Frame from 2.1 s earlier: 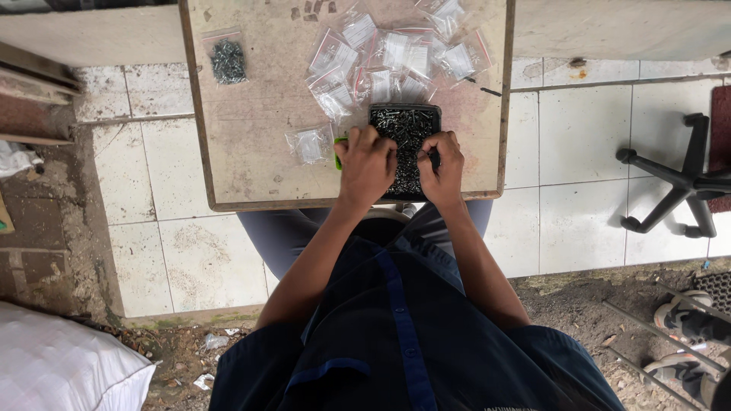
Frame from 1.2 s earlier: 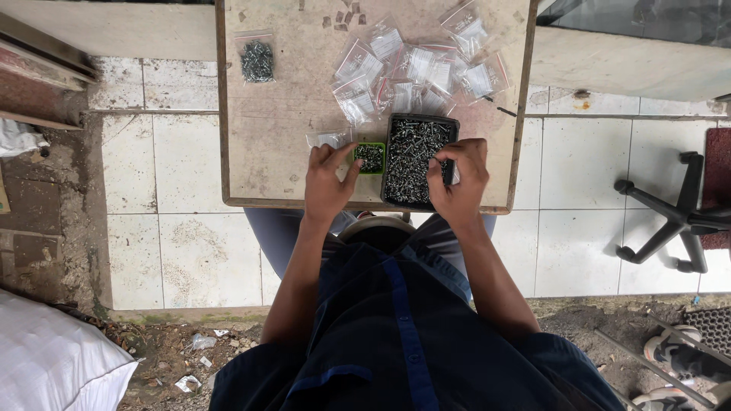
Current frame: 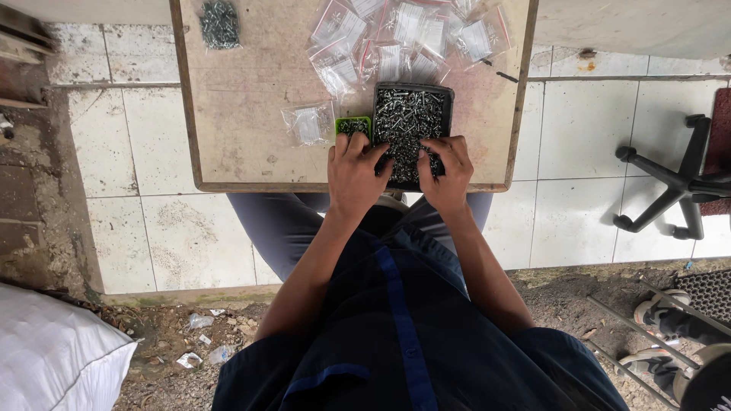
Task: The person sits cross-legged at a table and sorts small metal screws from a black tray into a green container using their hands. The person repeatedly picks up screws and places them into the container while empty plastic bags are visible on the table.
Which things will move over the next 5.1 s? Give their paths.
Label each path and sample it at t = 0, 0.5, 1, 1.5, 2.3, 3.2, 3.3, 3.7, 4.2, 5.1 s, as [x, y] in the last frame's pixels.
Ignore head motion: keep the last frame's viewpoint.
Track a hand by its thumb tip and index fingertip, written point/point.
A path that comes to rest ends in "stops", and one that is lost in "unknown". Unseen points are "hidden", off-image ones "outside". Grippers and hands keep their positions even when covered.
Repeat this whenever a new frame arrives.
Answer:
small metal screw: hidden hidden [393, 159] [355, 141] hidden hidden hidden hidden hidden hidden
left hand: [391, 155]/[385, 150] [387, 163]/[386, 161] [393, 157]/[389, 163] [353, 143]/[352, 139] [339, 146]/[343, 138] [340, 145]/[346, 141] [340, 146]/[346, 142] [342, 147]/[347, 143] [342, 148]/[347, 145] [391, 148]/[387, 148]
right hand: [425, 146]/[419, 138] [429, 148]/[420, 143] [433, 148]/[422, 144] [429, 150]/[420, 146] [406, 158]/[404, 148] [412, 168]/[388, 157] [418, 163]/[397, 154] [401, 155]/[390, 155] [396, 159]/[395, 160] [417, 137]/[413, 137]

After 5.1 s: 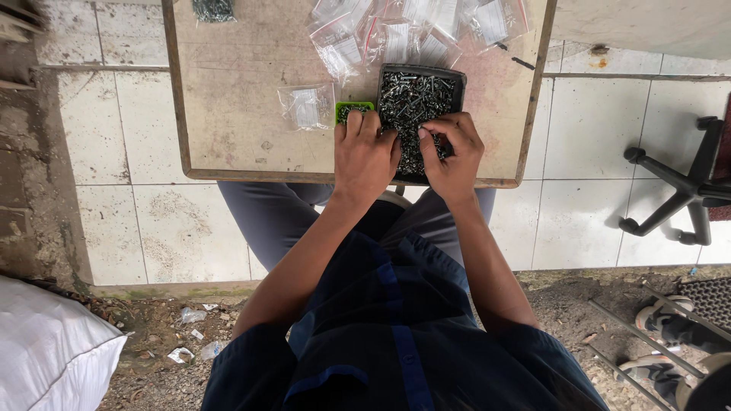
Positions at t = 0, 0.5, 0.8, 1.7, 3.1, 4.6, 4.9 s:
left hand: [395, 138]/[391, 137] [396, 142]/[393, 150] [396, 142]/[394, 149] [325, 132]/[335, 125] [397, 158]/[397, 153] [395, 135]/[396, 126] [394, 131]/[393, 134]
right hand: [425, 125]/[421, 125] [425, 127]/[422, 126] [425, 126]/[421, 125] [386, 133]/[389, 119] [432, 134]/[425, 135] [430, 134]/[432, 123] [415, 131]/[414, 126]

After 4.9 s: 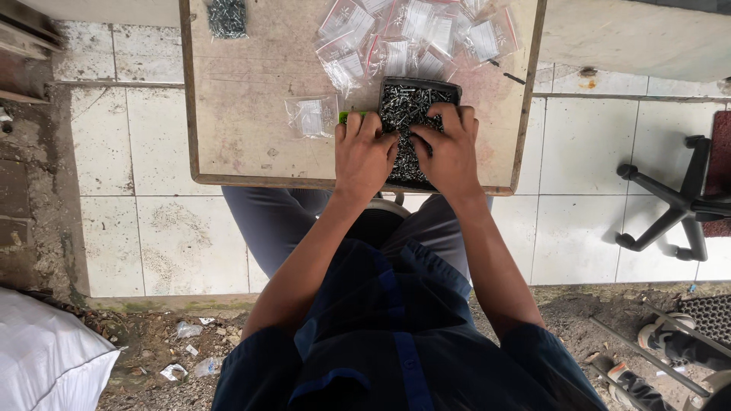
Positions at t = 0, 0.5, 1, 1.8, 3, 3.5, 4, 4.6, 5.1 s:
left hand: [394, 138]/[393, 141] [391, 137]/[390, 140] [388, 139]/[386, 140] [392, 145]/[389, 142] [327, 142]/[328, 135] [390, 154]/[389, 145] [390, 156]/[391, 153] [392, 149]/[391, 149] [395, 156]/[396, 150]
right hand: [414, 138]/[413, 133] [413, 129]/[416, 133] [431, 118]/[428, 121] [430, 122]/[427, 128] [396, 133]/[390, 129] [403, 152]/[403, 149] [406, 154]/[406, 149] [411, 146]/[412, 143] [428, 137]/[426, 135]

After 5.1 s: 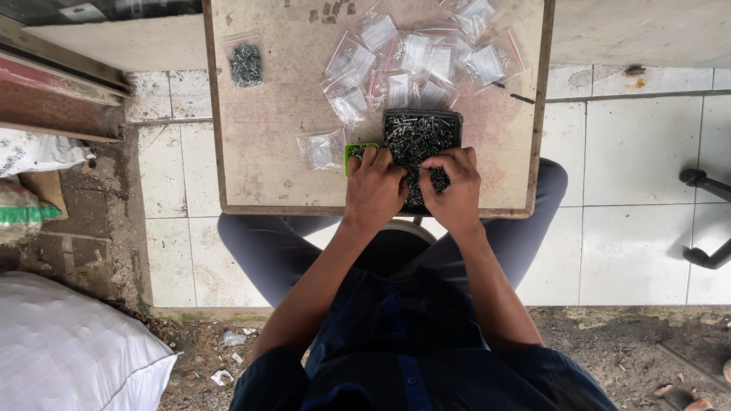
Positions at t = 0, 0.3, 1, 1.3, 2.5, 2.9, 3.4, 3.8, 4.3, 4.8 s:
small metal screw: hidden hidden hidden hidden hidden [349, 172] [346, 156] hidden hidden hidden
left hand: [400, 183]/[400, 178] [399, 183]/[397, 177] [350, 164]/[346, 156] [336, 170]/[335, 163] [391, 182]/[392, 184] [347, 175]/[349, 172] [348, 162]/[341, 147] [334, 155]/[329, 148] [356, 164]/[356, 158] [366, 165]/[367, 160]
right hand: [427, 166]/[423, 166] [426, 165]/[424, 165] [410, 163]/[410, 162] [399, 168]/[395, 157] [415, 170]/[414, 166] [404, 158]/[401, 160] [409, 159]/[406, 155] [394, 160]/[384, 144] [395, 152]/[388, 153] [394, 152]/[392, 155]

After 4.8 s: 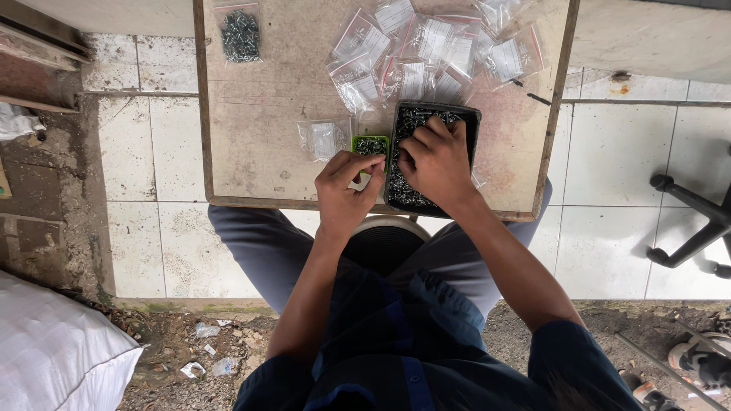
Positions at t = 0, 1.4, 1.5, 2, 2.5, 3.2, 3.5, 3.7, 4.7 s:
left hand: [381, 162]/[384, 157] [422, 158]/[415, 162] [417, 154]/[416, 156] [414, 155]/[417, 156] [354, 164]/[354, 160] [395, 186]/[398, 183] [404, 189]/[402, 192] [410, 185]/[408, 190] [434, 153]/[435, 153]
right hand: [406, 148]/[404, 151] [479, 130]/[468, 133] [479, 130]/[468, 133] [477, 131]/[464, 132] [440, 156]/[437, 157] [431, 185]/[430, 178] [438, 185]/[433, 179] [438, 184]/[432, 177] [470, 127]/[470, 118]

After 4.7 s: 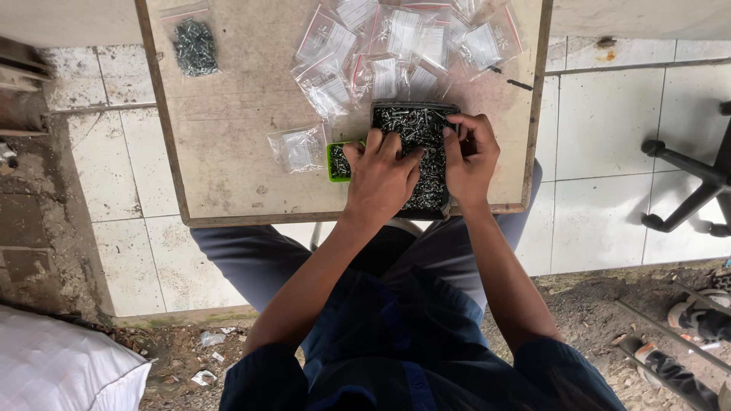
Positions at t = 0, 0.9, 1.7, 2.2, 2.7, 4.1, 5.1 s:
left hand: [415, 157]/[416, 157] [416, 152]/[418, 149] [426, 147]/[422, 152] [404, 164]/[408, 158] [394, 187]/[395, 186] [401, 186]/[401, 184] [383, 175]/[384, 168]
right hand: [450, 125]/[449, 117] [450, 125]/[449, 120] [448, 128]/[450, 122] [438, 174]/[442, 166] [434, 178]/[433, 174] [417, 172]/[416, 168] [436, 155]/[431, 161]

